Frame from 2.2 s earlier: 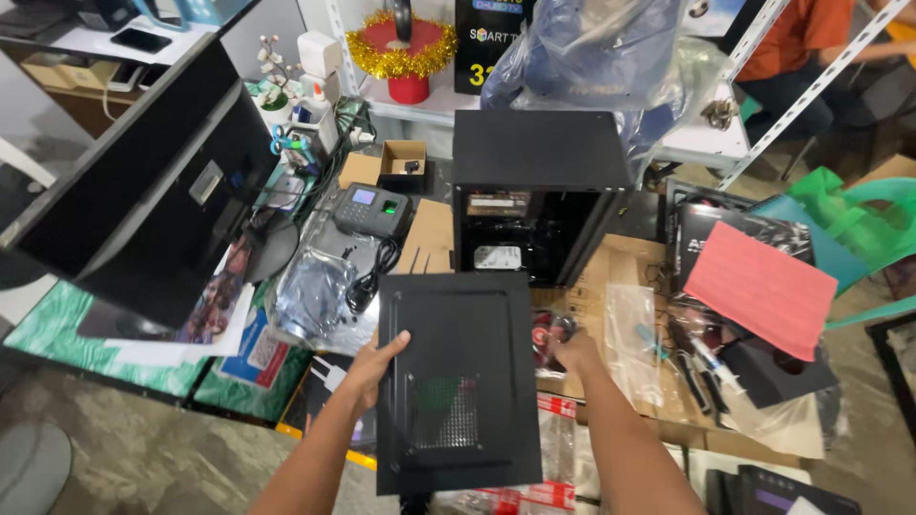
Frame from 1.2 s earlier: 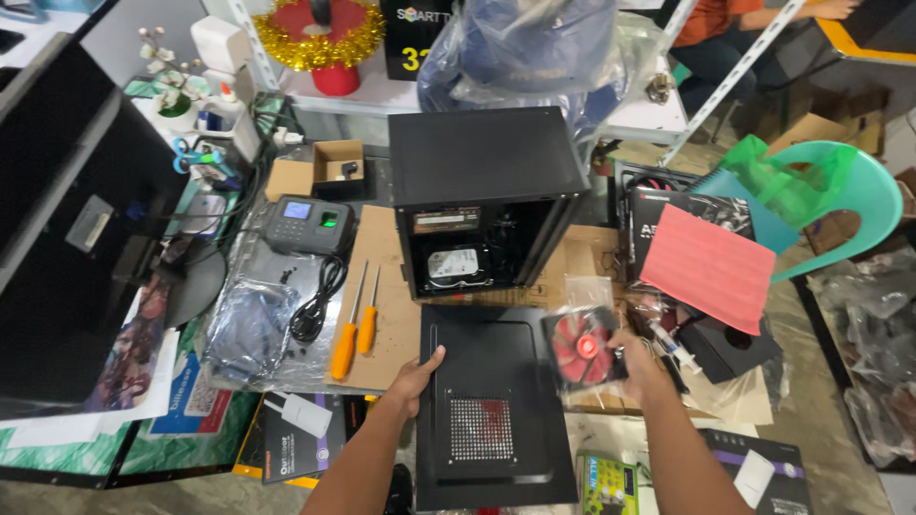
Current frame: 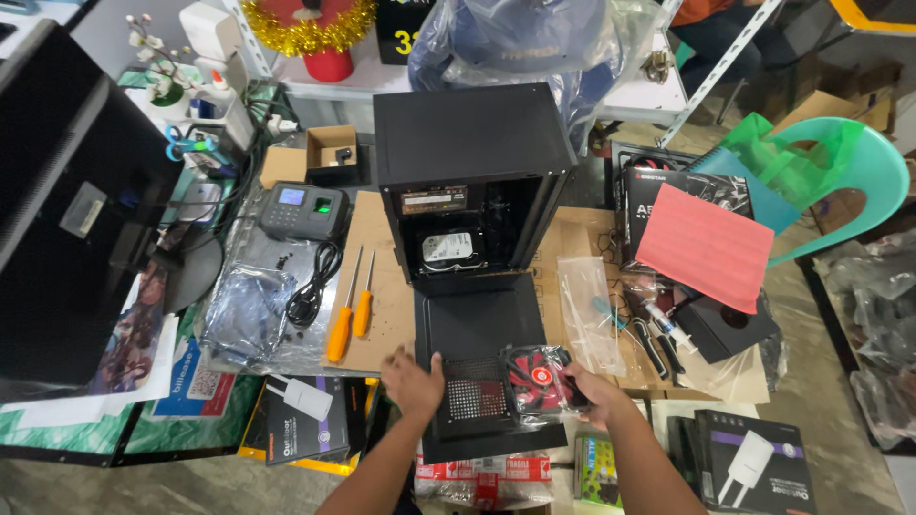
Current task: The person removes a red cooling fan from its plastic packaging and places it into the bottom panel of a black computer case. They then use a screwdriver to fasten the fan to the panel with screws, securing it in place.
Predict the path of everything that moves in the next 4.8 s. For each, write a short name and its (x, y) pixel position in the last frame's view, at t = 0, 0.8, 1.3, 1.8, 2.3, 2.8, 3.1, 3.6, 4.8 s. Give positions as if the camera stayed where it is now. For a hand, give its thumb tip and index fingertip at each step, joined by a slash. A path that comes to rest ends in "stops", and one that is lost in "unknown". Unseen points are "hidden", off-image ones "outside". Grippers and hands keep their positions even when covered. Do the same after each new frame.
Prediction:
red cooling fan: (541, 379) (494, 299) (486, 285) (488, 279) (518, 283) (516, 281) (535, 272) (562, 276) (602, 264)
clear plastic fan bag: (542, 385) (495, 302) (488, 280) (490, 275) (520, 274) (524, 272) (535, 268) (566, 274) (591, 280)
left hand: (436, 358)/(397, 349) (450, 296)/(417, 293) (465, 274)/(462, 257) (478, 263)/(481, 237) (519, 243)/(517, 241) (530, 247)/(527, 244) (512, 222)/(517, 226) (568, 260)/(557, 245) (589, 229)/(588, 241)
right hand: (565, 369)/(562, 380) (521, 295)/(513, 293) (530, 262)/(525, 252) (539, 250)/(541, 250) (538, 253)/(537, 256) (541, 253)/(547, 254) (567, 266)/(569, 268) (582, 252)/(578, 259) (595, 261)/(605, 260)

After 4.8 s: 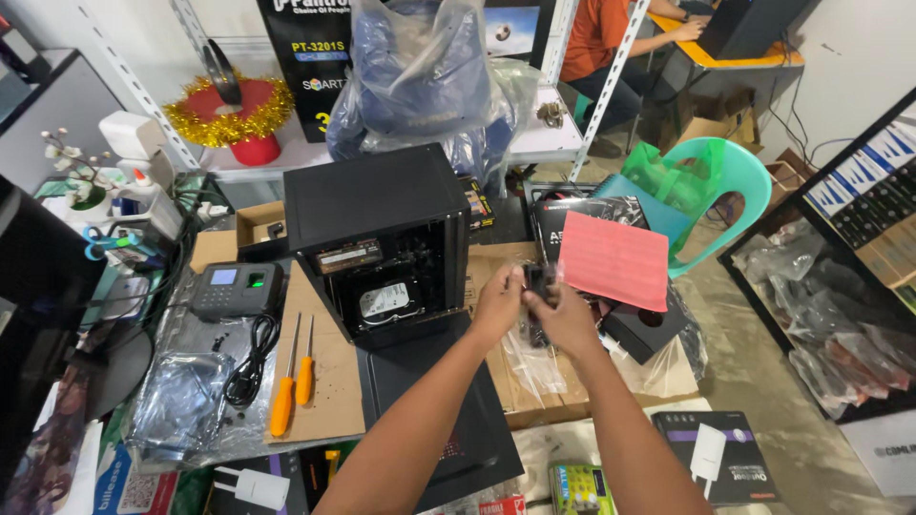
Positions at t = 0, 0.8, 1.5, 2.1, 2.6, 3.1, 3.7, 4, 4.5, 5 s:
red cooling fan: (538, 298) (632, 277) (613, 229) (516, 269) (489, 293) (476, 292) (480, 310) (440, 351) (410, 373) (423, 367)
clear plastic fan bag: (532, 315) (521, 337) hidden hidden hidden hidden hidden hidden hidden hidden
small clear screw packet: hidden hidden hidden hidden hidden hidden (563, 324) (561, 320) (509, 355) (485, 371)
left hand: (518, 268)/(522, 279) (489, 315)/(488, 310) (524, 266)/(537, 274) (479, 284)/(478, 279) (450, 312)/(448, 303) (435, 312)/(435, 305) (442, 331)/(439, 322) (409, 373)/(406, 365) (391, 387)/(393, 387) (417, 383)/(403, 380)
right hand: (531, 296)/(541, 293) (667, 301)/(647, 289) (653, 241)/(626, 236) (596, 337)/(585, 333) (485, 390)/(486, 364) (517, 366)/(525, 354) (566, 341)/(569, 328) (569, 332)/(574, 324) (505, 355)/(504, 347) (488, 366)/(487, 368)

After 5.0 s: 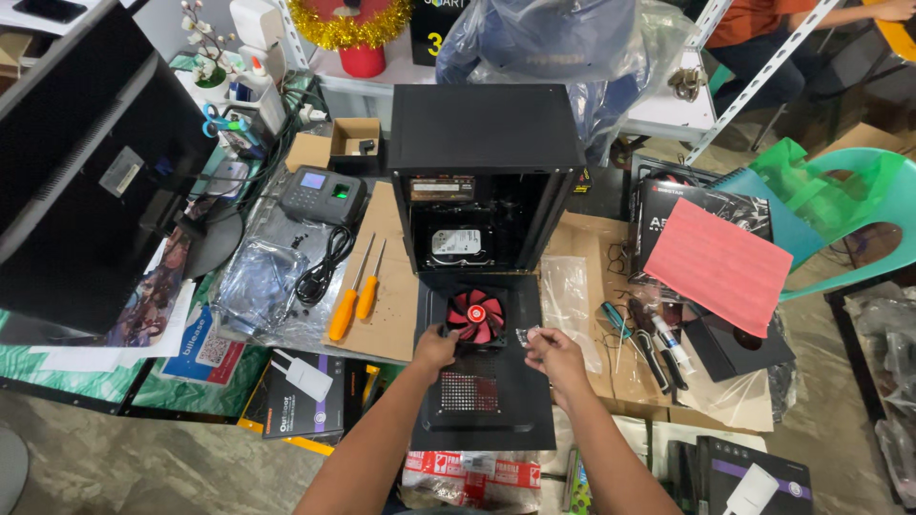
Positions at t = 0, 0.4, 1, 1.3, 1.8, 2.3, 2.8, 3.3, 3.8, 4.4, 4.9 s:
small clear screw packet: (528, 338) (523, 316) (542, 281) (551, 274) (567, 278) (587, 300) (614, 324) (590, 343) (575, 354) (574, 359) (575, 351)
left hand: (458, 328)/(445, 321) (520, 310)/(521, 310) (535, 279)/(536, 279) (541, 267)/(543, 263) (559, 267)/(554, 261) (584, 294)/(587, 290) (602, 325)/(613, 317) (584, 338)/(583, 325) (572, 345)/(572, 340) (573, 354)/(571, 345) (573, 343)/(574, 341)
right hand: (533, 334)/(530, 335) (530, 316)/(527, 314) (546, 280)/(543, 281) (554, 272)/(550, 280) (582, 290)/(581, 271) (595, 299)/(590, 300) (616, 320)/(611, 324) (598, 342)/(593, 343) (589, 350)/(582, 344) stops

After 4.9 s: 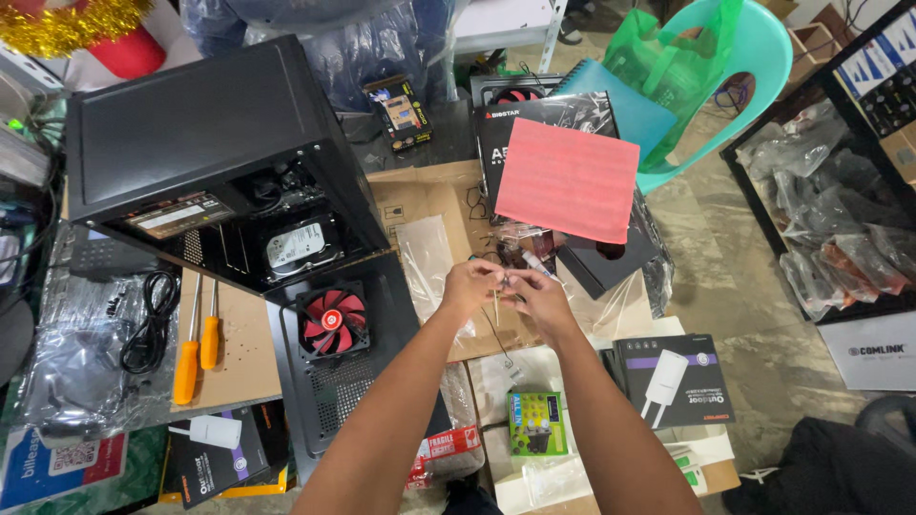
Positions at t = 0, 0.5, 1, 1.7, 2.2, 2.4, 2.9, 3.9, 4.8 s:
black case side panel: (352, 362) (352, 362) (352, 362) (352, 362) (352, 362) (352, 362) (352, 362) (352, 362) (377, 372)
red cooling fan: (332, 322) (332, 322) (332, 322) (332, 322) (332, 322) (332, 322) (332, 322) (368, 307) (269, 328)
small green product box: (537, 423) (537, 423) (537, 423) (544, 424) (586, 436) (587, 428) stops
left hand: (500, 275)/(501, 273) (498, 275)/(494, 263) (499, 268)/(499, 262) (508, 288)/(505, 276) (537, 298)/(539, 270) (515, 272)/(517, 242) (475, 276)/(476, 258) (386, 290)/(361, 290) (279, 318)/(277, 304)
right hand: (515, 280)/(507, 276) (512, 280)/(505, 271) (522, 266)/(525, 268) (552, 382)/(541, 382) (527, 434)/(529, 425) (536, 402)/(539, 401) (549, 387)/(556, 384) (496, 315)/(514, 320) (514, 329)/(523, 342)

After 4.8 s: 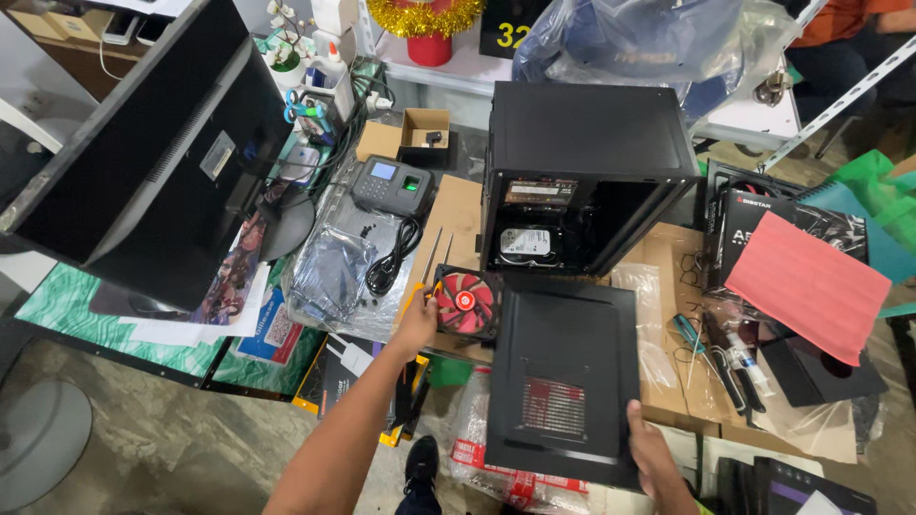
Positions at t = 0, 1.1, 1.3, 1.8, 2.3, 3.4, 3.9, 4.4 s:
black case side panel: (564, 379) (560, 363) (559, 369) (549, 360) stops
red cooling fan: (465, 302) (549, 397) (544, 383) (534, 375) (530, 376) hidden hidden (537, 379)
long orange screwdriver: (422, 282) (422, 282) (422, 282) (422, 282) (422, 282) (422, 282) (412, 289) (454, 341)
left hand: (436, 295)/(433, 283) (493, 322)/(507, 334) (502, 335)/(508, 339) (505, 343)/(493, 345) (503, 340)/(476, 333) (415, 318)/(412, 312) (438, 318)/(429, 318) (442, 354)/(443, 350)
right hand: (634, 398)/(628, 414) (629, 387)/(618, 403) (624, 389)/(615, 401) (608, 380)/(610, 393) (606, 377)/(606, 395) (453, 303)/(450, 299) (467, 301)/(473, 313) (455, 325)/(450, 331)

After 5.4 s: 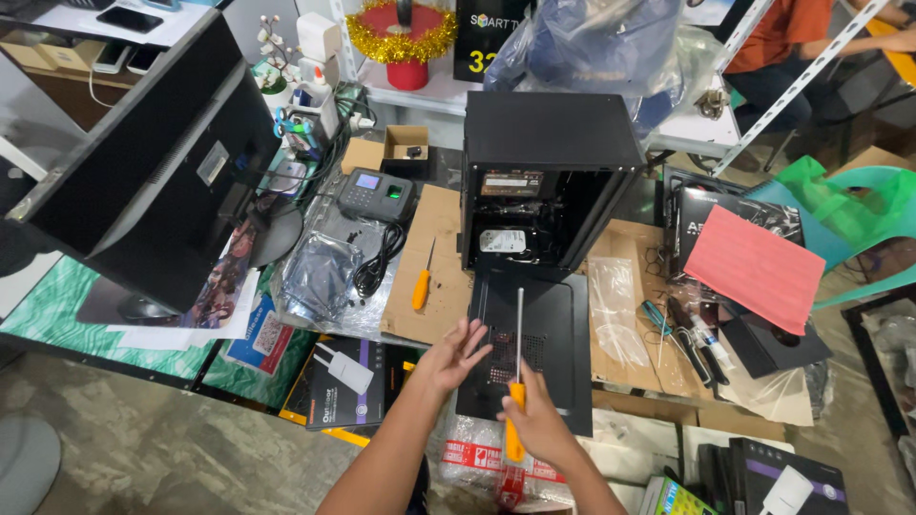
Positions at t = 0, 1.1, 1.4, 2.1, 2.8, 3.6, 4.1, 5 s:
red cooling fan: (512, 359) (512, 359) (512, 359) (519, 365) (524, 379) (509, 383) stops
long orange screwdriver: (517, 393) (567, 406) (566, 408) (585, 406) (595, 422) (572, 408) (562, 408) (556, 407)
left hand: (464, 323)/(470, 318) (528, 328)/(531, 334) (526, 315)/(529, 319) (507, 350)/(454, 341) (492, 362)/(490, 354) (482, 359)/(482, 359) stops
right hand: (507, 399)/(518, 357) (566, 433)/(564, 400) (567, 426)/(568, 396) (584, 423)/(583, 403) (596, 439)/(592, 419) (578, 427)/(574, 408) (568, 427)/(565, 402) (565, 429)/(562, 405)

